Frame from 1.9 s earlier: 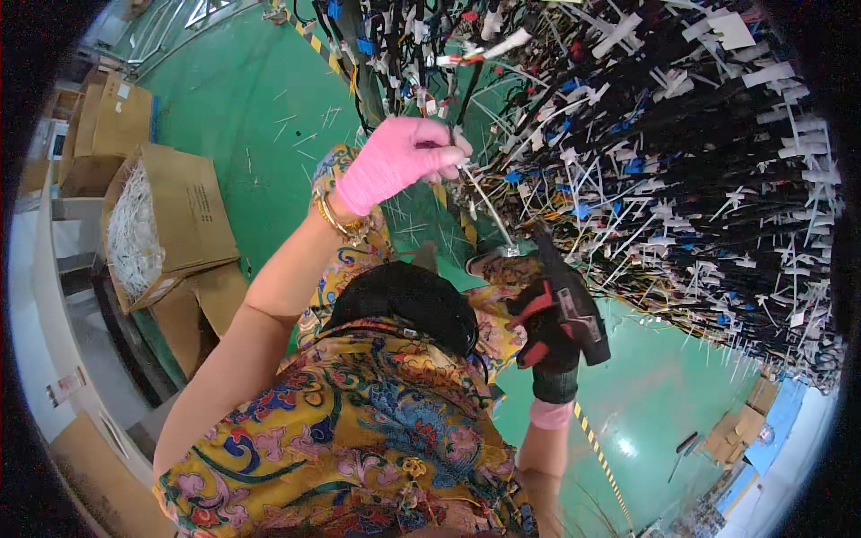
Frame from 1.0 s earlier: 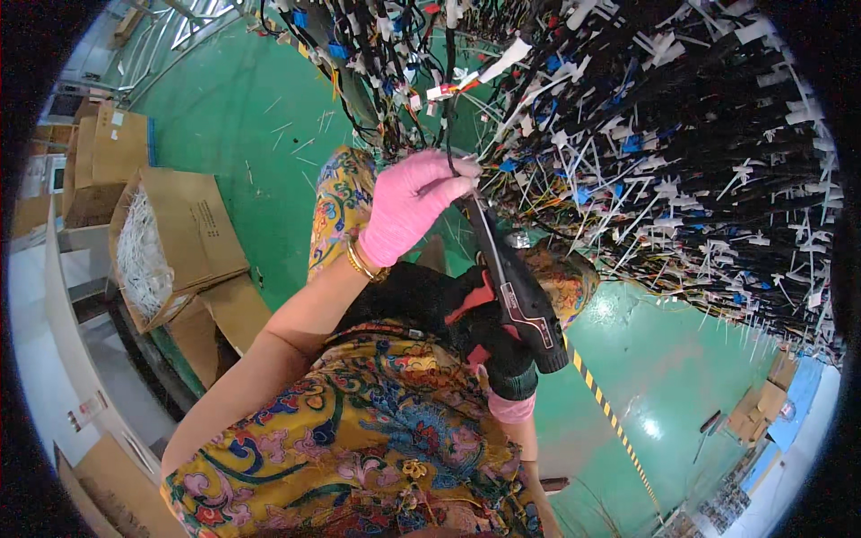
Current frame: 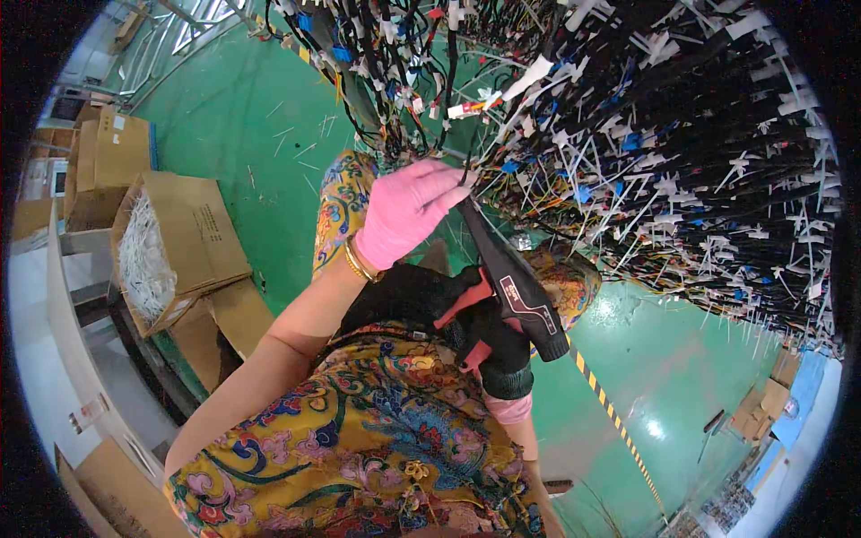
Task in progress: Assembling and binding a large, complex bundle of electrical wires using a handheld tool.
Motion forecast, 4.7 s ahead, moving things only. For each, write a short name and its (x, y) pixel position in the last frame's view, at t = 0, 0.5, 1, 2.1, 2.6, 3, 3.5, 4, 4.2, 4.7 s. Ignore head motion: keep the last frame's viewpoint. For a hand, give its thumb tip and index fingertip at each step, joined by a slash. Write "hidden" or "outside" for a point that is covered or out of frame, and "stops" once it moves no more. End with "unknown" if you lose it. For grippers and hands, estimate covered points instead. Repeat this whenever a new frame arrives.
black and red cable tie gun: (519, 288) (515, 293) (449, 284) (494, 265) (498, 282) (504, 284) (486, 291) (482, 314) (502, 293) (541, 250)
black wire harness with white connectors: (470, 148) (472, 155) (434, 138) (441, 6) outside (373, 5) (363, 25) hidden hidden hidden
left hand: (463, 193)/(465, 177) (461, 197)/(461, 184) (448, 196)/(437, 188) (325, 118)/(321, 121) unknown
right hand: (486, 322)/(481, 269) (489, 330)/(476, 287) (446, 285)/(458, 262) (483, 276)/(510, 250) (507, 279)/(506, 262) (494, 282)/(508, 264) (481, 289)/(505, 262) (481, 294)/(491, 272) (474, 307)/(482, 288) (458, 332)/(462, 313)

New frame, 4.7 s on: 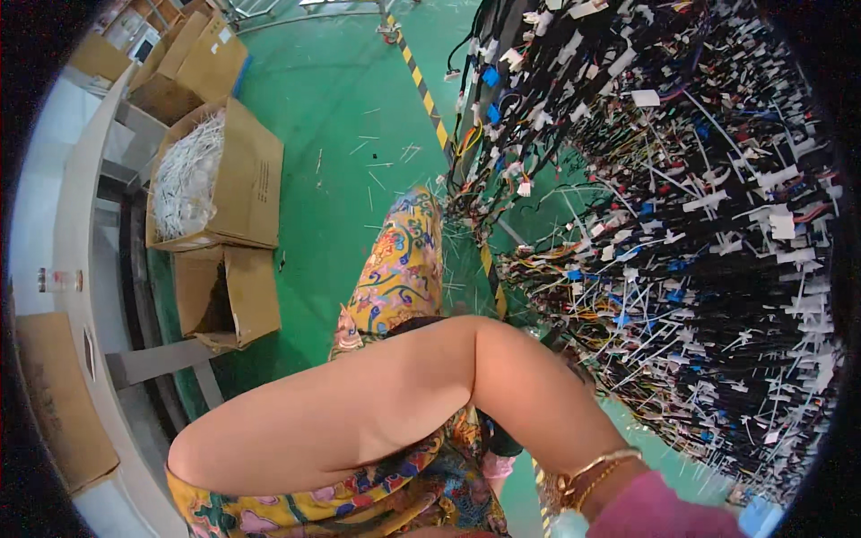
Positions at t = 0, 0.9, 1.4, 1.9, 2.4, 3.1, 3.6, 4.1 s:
black and red cable tie gun: (565, 352) (510, 346) (521, 359) (546, 373) (824, 369) hidden hidden (830, 307)
black wire harness with white connectors: hidden hidden (809, 197) (723, 140) (692, 138) (710, 129) (705, 144) (698, 156)
right hand: (465, 394)/(476, 380) (497, 367)/(512, 353) (516, 357)/(531, 347) (538, 369)/(546, 353) (788, 368)/(815, 320) unknown

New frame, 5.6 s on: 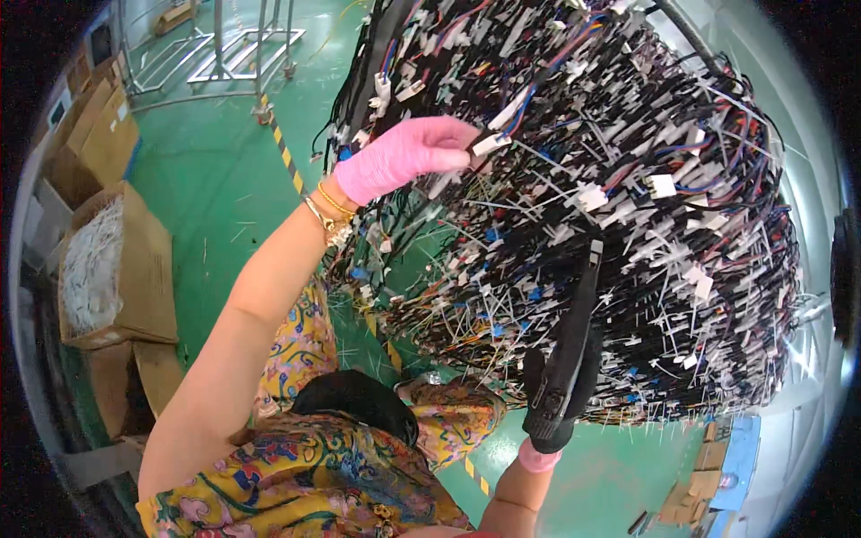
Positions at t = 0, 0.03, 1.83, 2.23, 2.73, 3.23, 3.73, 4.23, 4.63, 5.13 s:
black and red cable tie gun: (572, 350) (566, 349) (556, 307) (564, 319) (590, 320) (527, 340) (486, 332) (517, 333) (481, 356) (401, 351)
black wire harness with white connectors: (451, 182) (447, 183) (423, 218) (426, 225) (435, 228) (438, 230) (428, 226) (384, 219) (364, 248) (379, 257)
left hand: (469, 156)/(483, 148) (468, 164)/(476, 154) (409, 223)/(427, 236) (414, 230)/(436, 243) (424, 236)/(442, 246) (425, 241)/(437, 248) (443, 243)/(442, 239) (377, 215)/(385, 252) (362, 281)/(358, 279) (374, 300)/(366, 298)
right hand: (535, 349)/(577, 323) (531, 349)/(572, 324) (533, 323)/(544, 274) (525, 356)/(535, 295) (580, 341)/(584, 280) (501, 358)/(497, 312) (480, 348)/(500, 305) (486, 345)/(505, 309) (467, 366)/(477, 341) (405, 365)/(416, 334)

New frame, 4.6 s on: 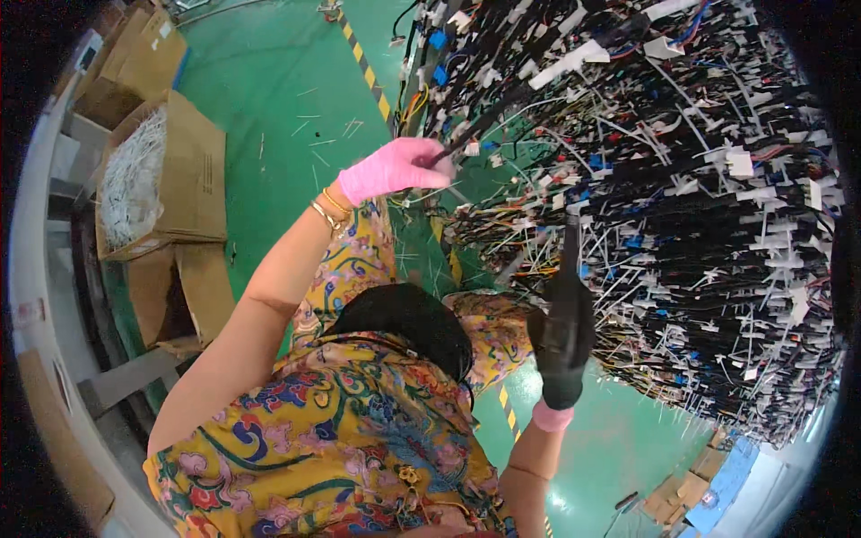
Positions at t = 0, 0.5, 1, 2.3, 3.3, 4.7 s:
black and red cable tie gun: (565, 299) (476, 274) (536, 295) (603, 292) (575, 277) (547, 311)
black wire harness with white connectors: (451, 148) (468, 161) (545, 107) (549, 135) (540, 103) (460, 132)
left hand: (443, 185)/(438, 182) (455, 209)/(446, 206) (622, 105)/(592, 66) (581, 166)/(566, 162) (576, 142)/(561, 145) (431, 184)/(429, 170)
right hand: (548, 308)/(563, 281) (478, 291)/(497, 258) (501, 302)/(534, 267) (586, 325)/(617, 273) (563, 293)/(589, 263) (508, 320)/(535, 284)

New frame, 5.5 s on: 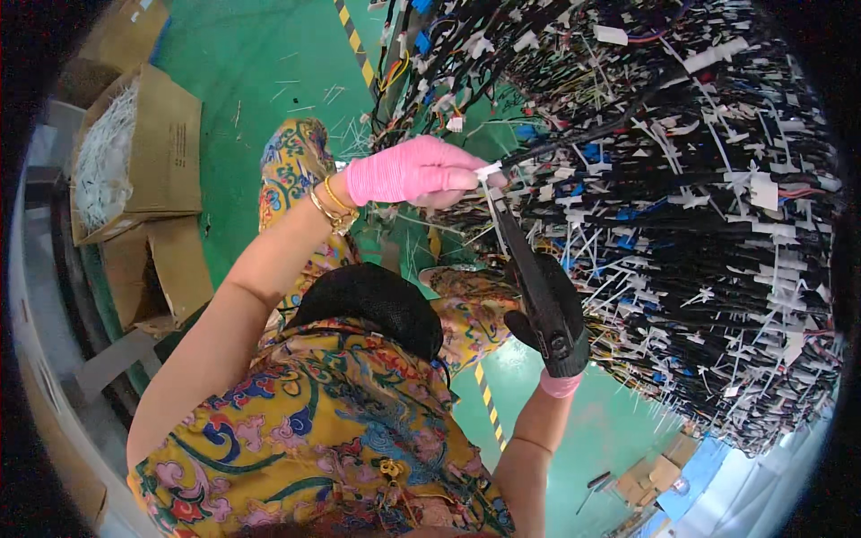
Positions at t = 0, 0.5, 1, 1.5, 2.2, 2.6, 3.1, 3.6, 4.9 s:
black and red cable tie gun: (535, 286) (522, 292) (495, 288) (478, 264) (645, 232) (700, 237) (547, 277) (531, 295) (528, 246)
black wire harness with white connectors: (545, 151) (547, 147) (541, 145) (518, 138) (622, 181) (620, 177) (602, 174) (609, 179) (600, 153)
left hand: (480, 184)/(497, 189) (483, 184)/(504, 181) (471, 175)/(489, 167) (475, 203)/(461, 200) (462, 171)/(471, 149) (447, 192)/(459, 173) (462, 167)/(475, 161) (473, 170)/(480, 162) (487, 148)/(478, 144)
right hand: (503, 315)/(528, 269) (491, 309)/(512, 265) (470, 300)/(483, 278) (477, 276)/(501, 248) (640, 253)/(634, 178) (680, 264)/(686, 195) (506, 293)/(527, 243) (501, 302)/(536, 252) (515, 253)/(542, 238)

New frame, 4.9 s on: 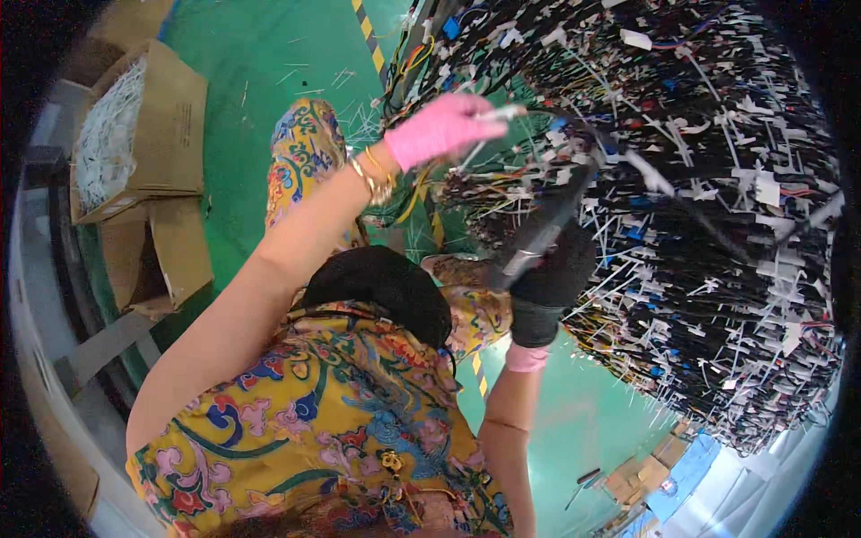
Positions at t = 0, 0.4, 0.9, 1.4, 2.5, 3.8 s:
black and red cable tie gun: (541, 231) (522, 266) (506, 265) (515, 272) (517, 285) (514, 302)
black wire harness with white connectors: (612, 145) (578, 54) (539, 89) (736, 115) (736, 115) outside
left hand: (504, 134)/(493, 132) (438, 30)/(453, 41) (433, 143)/(420, 137) unknown
right hand: (527, 237)/(554, 225) (550, 266)/(540, 243) (520, 266)/(517, 253) (529, 275)/(526, 258) (494, 289)/(521, 268) (492, 289)/(535, 284)

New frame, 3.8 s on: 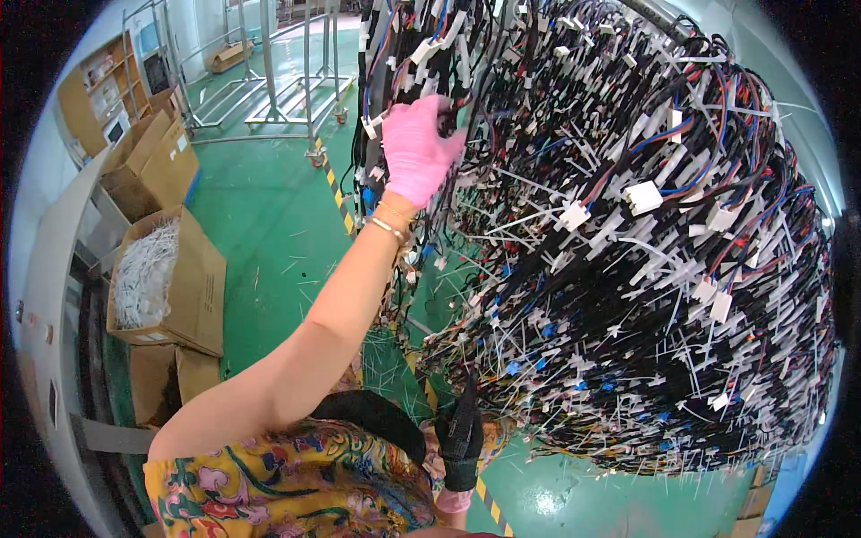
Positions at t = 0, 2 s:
black and red cable tie gun: (463, 420) (524, 401)
black wire harness with white connectors: (437, 148) (470, 204)
left hand: (455, 126)/(441, 96) (467, 172)/(499, 191)
right hand: (444, 413)/(475, 400) (466, 427)/(500, 373)

